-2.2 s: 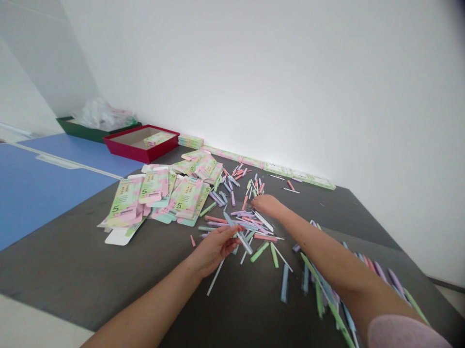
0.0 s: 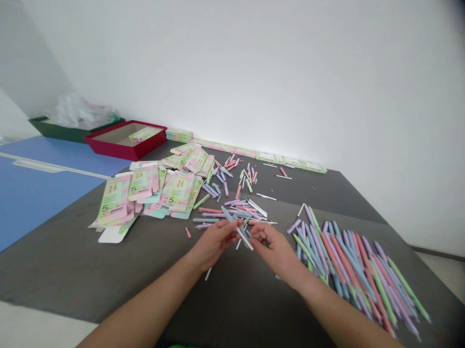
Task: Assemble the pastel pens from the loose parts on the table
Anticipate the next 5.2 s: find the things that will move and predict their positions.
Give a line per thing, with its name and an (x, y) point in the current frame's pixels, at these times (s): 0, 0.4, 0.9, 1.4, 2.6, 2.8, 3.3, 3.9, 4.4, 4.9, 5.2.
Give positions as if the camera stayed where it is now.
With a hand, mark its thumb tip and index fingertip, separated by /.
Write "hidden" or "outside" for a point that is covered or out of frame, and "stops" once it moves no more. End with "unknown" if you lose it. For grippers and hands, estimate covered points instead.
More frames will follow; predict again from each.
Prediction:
blue pen barrel: (245, 237) (249, 250) (250, 252) (251, 256) (251, 255) (250, 251) (248, 244) (249, 247) (249, 234) (249, 231) (254, 233)
blue pen tip section: (227, 216) (237, 225) (240, 228) (241, 229) (240, 227) (238, 224) (232, 220) (237, 224) (240, 225) (238, 223) (230, 221)
white pen refill: (245, 239) (253, 261) (255, 266) (255, 269) (254, 268) (253, 264) (250, 250) (251, 254) (251, 255) (252, 248) (242, 238)
left hand: (239, 223)/(244, 223) (248, 237)/(252, 237) (252, 246)/(255, 247) (253, 247)/(255, 249) (252, 246)/(254, 247) (251, 242)/(255, 243) (244, 232)/(248, 231) (247, 235)/(250, 239) (250, 237)/(256, 234) (247, 231)/(253, 230) (237, 225)/(240, 226)
right hand: (251, 240)/(250, 237) (259, 222)/(253, 226) (251, 225)/(248, 223) (251, 230)/(241, 225) (247, 236)/(239, 237) (246, 227)/(239, 230) (253, 234)/(249, 236) (246, 236)/(239, 236) (244, 236)/(239, 240) (257, 233)/(251, 242) (263, 231)/(261, 245)

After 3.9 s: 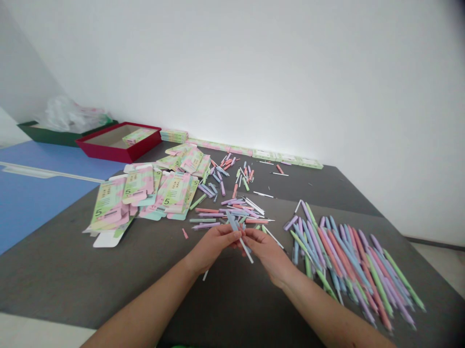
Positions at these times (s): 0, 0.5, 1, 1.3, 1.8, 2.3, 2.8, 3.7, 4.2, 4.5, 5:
blue pen barrel: (245, 246) (245, 233) (245, 230) (251, 232) (252, 256) (248, 254) (250, 242) (253, 241) (240, 250) (246, 241) (252, 241)
blue pen tip section: (232, 223) (236, 224) (234, 222) (226, 220) (247, 226) (240, 227) (223, 214) (213, 210) (211, 213) (229, 221) (229, 224)
white pen refill: (247, 252) (248, 253) (248, 247) (238, 237) (243, 265) (242, 247) (242, 232) (231, 232) (225, 232) hidden hidden
left hand: (243, 234)/(247, 237) (246, 235)/(252, 233) (243, 230)/(250, 228) (233, 224)/(237, 225) (254, 235)/(257, 240) (252, 234)/(250, 241) (235, 218)/(233, 229) (224, 214)/(226, 219) (222, 214)/(225, 218) (239, 225)/(247, 226) (243, 228)/(252, 231)
right hand: (242, 235)/(236, 235) (241, 234)/(236, 239) (253, 232)/(248, 240) (259, 229)/(258, 243) (255, 249)/(255, 264) (252, 248)/(251, 262) (252, 246)/(248, 251) (255, 242)/(250, 246) (240, 254)/(236, 253) (247, 246)/(241, 241) (252, 244)/(244, 235)

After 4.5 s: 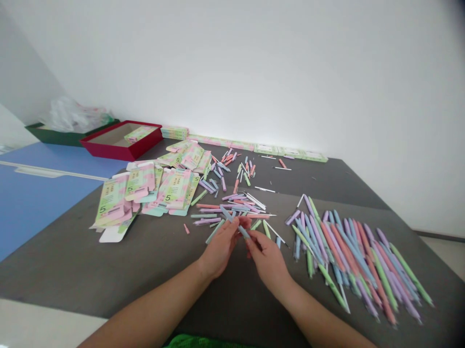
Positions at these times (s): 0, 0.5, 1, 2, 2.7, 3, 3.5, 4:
blue pen barrel: (246, 236) (254, 236) (250, 233) (252, 242) (256, 244) (252, 234) (256, 233) (261, 237)
blue pen tip section: (228, 217) (229, 219) (227, 221) (230, 226) (228, 220) (228, 218) (231, 217) (234, 219)
left hand: (238, 220)/(247, 221) (243, 223)/(251, 225) (239, 221)/(252, 225) (246, 230)/(259, 239) (241, 224)/(254, 229) (242, 222)/(253, 223) (236, 218)/(240, 219) (237, 218)/(242, 221)
right hand: (247, 240)/(241, 235) (252, 238)/(244, 230) (253, 240)/(245, 233) (247, 247)/(248, 252) (251, 237)/(244, 247) (252, 236)/(247, 242) (253, 238)/(249, 235) (252, 241)/(251, 232)

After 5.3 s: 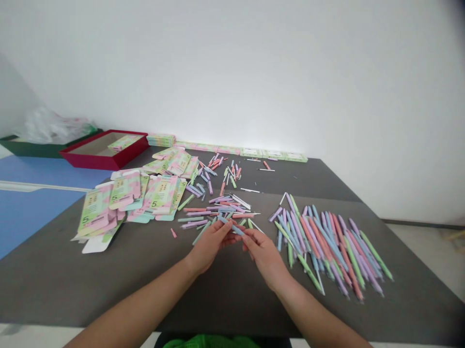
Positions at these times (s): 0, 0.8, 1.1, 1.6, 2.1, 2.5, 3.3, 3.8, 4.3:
blue pen barrel: (239, 232) (286, 262) (276, 255) stops
blue pen tip section: (225, 221) (277, 242) (274, 233) stops
blue pen barrel: hidden (245, 245) (245, 245) (245, 245) (245, 245) (245, 245) (239, 240) (229, 227) (225, 226)
white pen refill: (257, 228) (257, 228) (257, 228) (257, 228) (251, 229) (259, 231) (245, 253) (262, 229) (260, 223)
left hand: (235, 224)/(239, 226) (286, 236)/(278, 239) (267, 229)/(265, 231) (261, 253)/(265, 245) (242, 253)/(248, 247) (225, 240)/(231, 234) (246, 254)/(246, 244) (226, 218)/(231, 218) (215, 214)/(221, 215)
right hand: (244, 236)/(239, 238) (306, 269)/(303, 261) (273, 282)/(270, 262) (267, 269)/(268, 255) (256, 233)/(256, 232) (259, 234)/(260, 237) (245, 253)/(242, 260) (260, 229)/(254, 231) (254, 226)/(249, 226)

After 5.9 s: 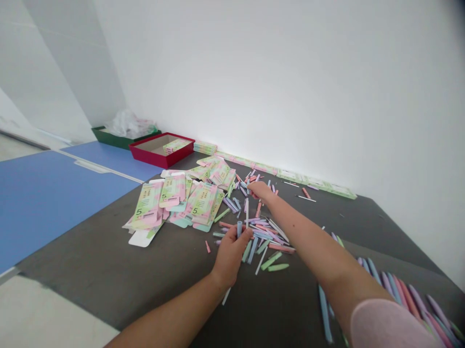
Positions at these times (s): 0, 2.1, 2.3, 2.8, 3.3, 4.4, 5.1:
blue pen barrel: (239, 230) (250, 237) (250, 238) (263, 257) (265, 257) (259, 248) (254, 247)
white pen refill: (247, 215) hidden hidden (277, 287) (277, 285) (273, 277) (269, 280)
blue pen tip section: (244, 186) hidden hidden (285, 227) (286, 233) (290, 250) (311, 247)
left hand: (252, 229)/(251, 235) (262, 240)/(261, 249) (265, 242)/(263, 249) (281, 266)/(275, 271) (283, 267)/(280, 276) (277, 253)/(276, 263) (271, 251)/(273, 260)

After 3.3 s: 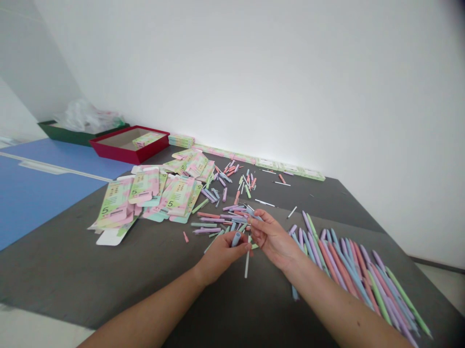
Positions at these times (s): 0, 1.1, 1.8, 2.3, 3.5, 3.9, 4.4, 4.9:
blue pen barrel: (236, 239) (231, 231) (226, 230) (238, 242) (226, 227) (234, 232) (224, 224) (232, 241)
white pen refill: (247, 261) (243, 255) (240, 257) (243, 277) (242, 251) (247, 248) (238, 235) (241, 238)
blue pen tip section: (254, 215) (258, 229) (275, 224) (265, 230) (236, 222) (242, 230) (227, 220) (226, 223)
left hand: (252, 244)/(250, 253) (246, 233)/(247, 242) (241, 232)/(244, 240) (253, 249)/(254, 257) (242, 230)/(242, 235) (248, 238)/(251, 244) (233, 225)/(237, 228) (234, 226)/(239, 231)
right hand: (252, 221)/(256, 216) (245, 232)/(248, 230) (270, 224)/(263, 220) (266, 226)/(258, 229) (246, 250)/(241, 255) (243, 255)/(243, 269) (248, 258)/(244, 259) (235, 253)/(237, 253)

